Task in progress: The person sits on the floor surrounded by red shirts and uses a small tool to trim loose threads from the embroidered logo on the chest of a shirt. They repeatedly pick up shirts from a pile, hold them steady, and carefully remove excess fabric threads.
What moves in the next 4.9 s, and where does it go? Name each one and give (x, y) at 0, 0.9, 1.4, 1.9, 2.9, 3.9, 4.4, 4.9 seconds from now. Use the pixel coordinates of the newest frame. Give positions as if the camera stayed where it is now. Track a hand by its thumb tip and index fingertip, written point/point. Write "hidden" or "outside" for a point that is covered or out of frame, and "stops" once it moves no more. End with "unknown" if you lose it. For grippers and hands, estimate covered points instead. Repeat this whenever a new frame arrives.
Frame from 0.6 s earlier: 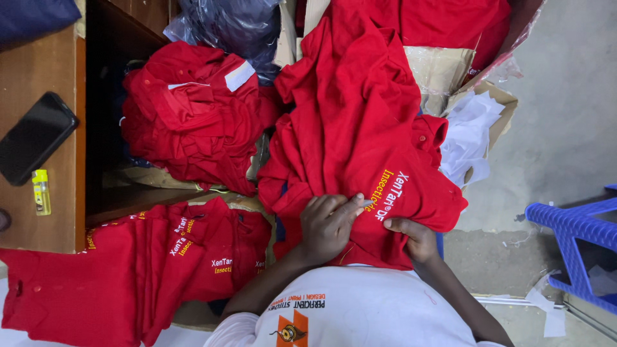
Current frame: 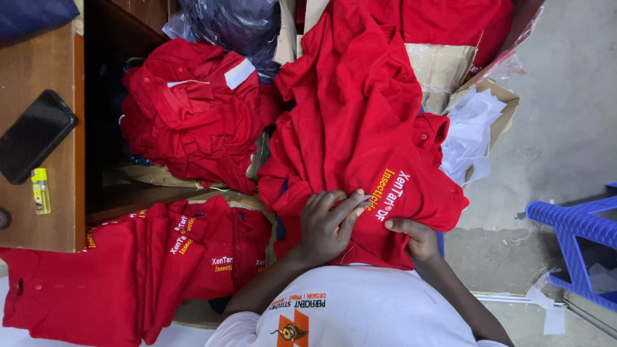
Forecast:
right hand: (399, 231)/(396, 214) (399, 232)/(396, 215) (394, 230)/(392, 213) (393, 233)/(393, 218) (388, 229)/(381, 222) (381, 227)/(381, 209) (380, 228)/(382, 211) (385, 233)/(386, 222)

